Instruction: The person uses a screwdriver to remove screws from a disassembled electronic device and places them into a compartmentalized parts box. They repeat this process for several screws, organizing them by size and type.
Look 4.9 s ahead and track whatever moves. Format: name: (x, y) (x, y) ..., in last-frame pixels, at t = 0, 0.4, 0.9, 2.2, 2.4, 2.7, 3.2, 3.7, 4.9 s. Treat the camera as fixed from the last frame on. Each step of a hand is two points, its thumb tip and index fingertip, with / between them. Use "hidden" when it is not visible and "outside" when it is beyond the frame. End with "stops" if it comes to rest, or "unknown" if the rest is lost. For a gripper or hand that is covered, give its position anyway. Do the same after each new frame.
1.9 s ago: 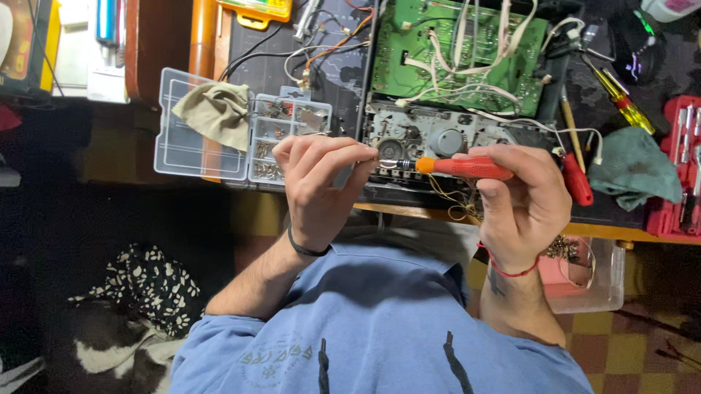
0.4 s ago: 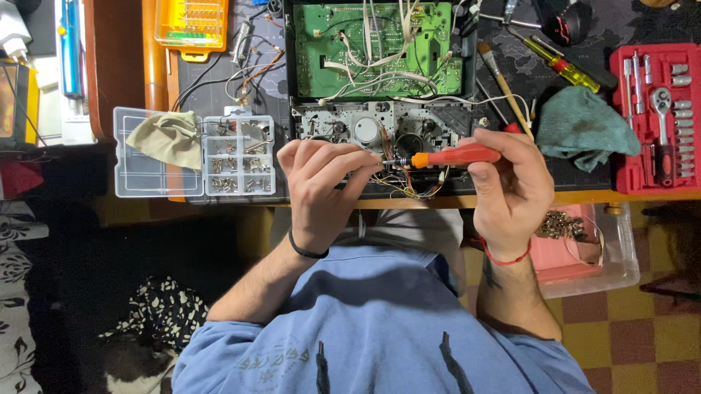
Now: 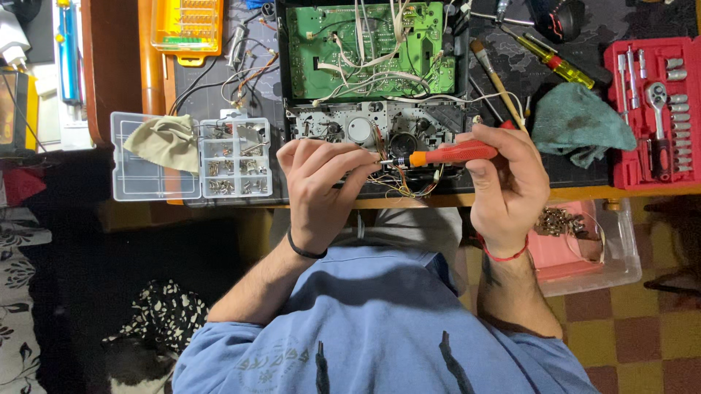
red and orange screwdriver: (441, 156) (442, 154) (439, 152) (444, 96) (441, 97) (437, 96) (437, 97) (436, 97) (406, 105)
left hand: (378, 159)/(377, 157) (379, 157)/(378, 156) (381, 155)/(380, 152) (395, 171)/(375, 90) (396, 171)/(375, 89) (396, 167)/(374, 91) (392, 170)/(378, 93) stops
right hand: (476, 158)/(478, 130) (475, 159)/(478, 128) (461, 158)/(477, 130) (438, 104)/(461, 66) (435, 105)/(456, 68) (433, 105)/(454, 67) (433, 105)/(454, 67) (432, 105)/(452, 68) (401, 114)/(405, 87)

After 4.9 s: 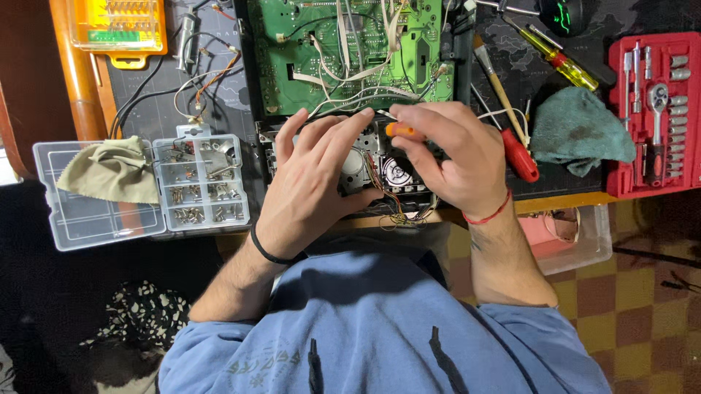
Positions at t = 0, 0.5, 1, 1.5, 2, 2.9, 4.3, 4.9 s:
red and orange screwdriver: (403, 130) (388, 126) (400, 117) (384, 128) (384, 125) (391, 130) stops
right hand: (396, 138)/(404, 112) (381, 133)/(394, 118) (399, 137)/(399, 109) (392, 153)/(377, 130) (391, 129)/(385, 132) (379, 150)/(400, 127) (385, 143)/(400, 136) (397, 135)/(400, 136)

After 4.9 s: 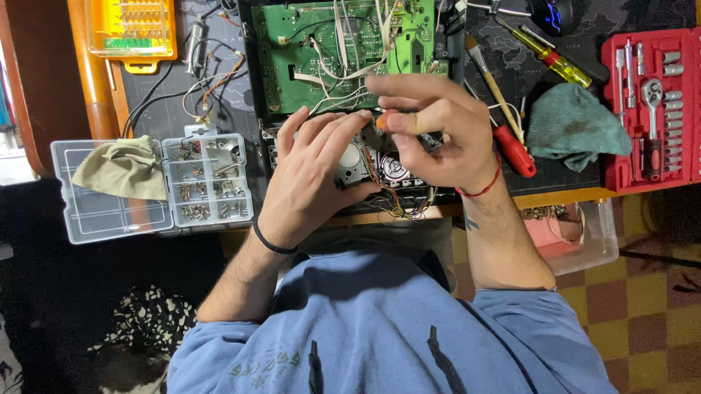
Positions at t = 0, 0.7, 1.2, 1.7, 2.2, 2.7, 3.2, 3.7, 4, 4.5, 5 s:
red and orange screwdriver: (388, 121) (394, 122) (388, 124) (388, 125) (389, 125) (408, 117) (410, 114) (409, 116) (412, 113) (444, 109) (444, 121)
left hand: (383, 189)/(367, 118) (383, 191)/(368, 119) (379, 190)/(366, 121) (376, 189)/(366, 121) (378, 189)/(366, 121) (377, 188)/(369, 118) (376, 190)/(369, 119) (375, 191)/(369, 121) (378, 189)/(371, 121) (387, 200)/(368, 121) (388, 165)/(378, 154)
right hand: (392, 126)/(395, 126) (387, 141)/(406, 127) (388, 139)/(393, 132) (396, 124)/(404, 132) (390, 126)/(401, 121) (407, 128)/(419, 107) (412, 124)/(428, 100) (413, 124)/(429, 100) (418, 121)/(432, 97) (465, 109)/(487, 87) (481, 112)/(505, 82)

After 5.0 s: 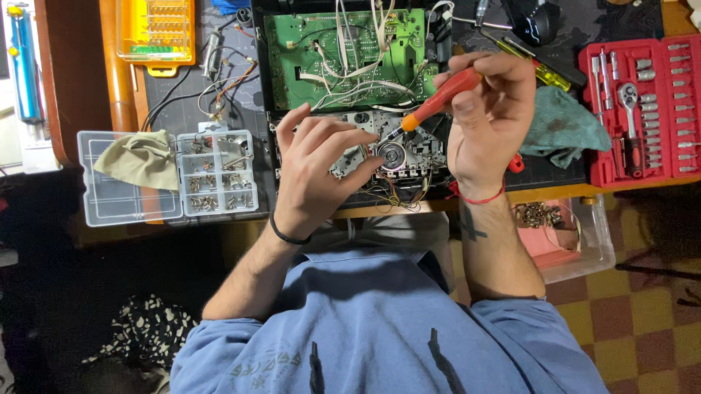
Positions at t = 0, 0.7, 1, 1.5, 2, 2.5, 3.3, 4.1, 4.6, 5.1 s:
red and orange screwdriver: (432, 106) (384, 138) (349, 145) (247, 186) (227, 174) (248, 160) (255, 145) (198, 157) (210, 144) (250, 140)
small metal screw: (376, 147) (317, 158) (268, 166) (174, 181) hidden hidden hidden hidden hidden hidden
left hand: (384, 152)/(374, 139) (319, 156)/(312, 159) (271, 166)/(261, 168) (169, 184)/(165, 180) (177, 165)/(175, 164) (185, 158)/(184, 162) (197, 196)/(205, 186) (216, 190)/(231, 184) (219, 189)/(230, 183) (204, 175)/(173, 168)
right hand: (463, 95)/(483, 70) (395, 143)/(415, 93) (363, 158)/(367, 121) (257, 204)/(248, 181) (239, 187)/(224, 182) (258, 177)/(247, 167) (256, 155)/(260, 136) (203, 161)/(191, 148) (212, 156)/(207, 136) (250, 145)/(257, 122)

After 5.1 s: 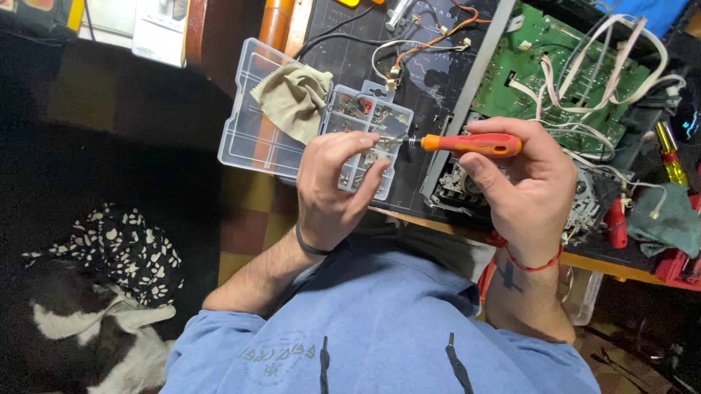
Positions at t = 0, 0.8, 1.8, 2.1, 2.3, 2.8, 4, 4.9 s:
red and orange screwdriver: (460, 143) (559, 209) (650, 247) (643, 250) (641, 250) (652, 255) (640, 242) (670, 214)
small metal screw: (380, 139) (496, 198) (584, 226) (588, 227) (589, 229) (593, 236) (592, 230) hidden
left hand: (387, 159)/(370, 143) (486, 192)/(500, 200) (576, 222)/(591, 214) (582, 227)/(594, 216) (585, 228)/(596, 216) (588, 228)/(605, 224) (581, 224)/(601, 222) (531, 228)/(611, 169)
right hand: (463, 152)/(478, 127) (570, 222)/(587, 195) (658, 261)/(656, 233) (652, 263)/(652, 236) (646, 262)/(651, 237) (650, 260)/(689, 236) (633, 247)/(671, 231) (662, 217)/(686, 202)

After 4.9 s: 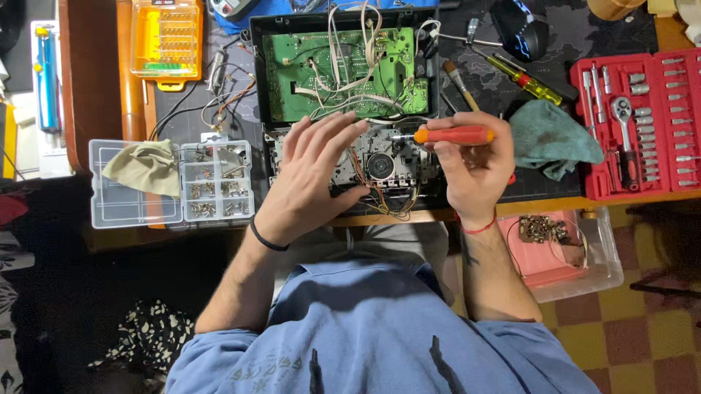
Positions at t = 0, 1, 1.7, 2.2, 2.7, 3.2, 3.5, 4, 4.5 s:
red and orange screwdriver: (451, 135) (419, 124) (406, 125) (403, 126) (394, 113) (378, 114) (372, 114) (367, 114) (364, 117)
right hand: (440, 140)/(462, 119) (403, 129)/(422, 102) (391, 132)/(406, 105) (389, 131)/(402, 107) (386, 120)/(399, 86) (369, 121)/(369, 94) (373, 122)/(359, 96) (383, 119)/(366, 103) (374, 121)/(360, 114)

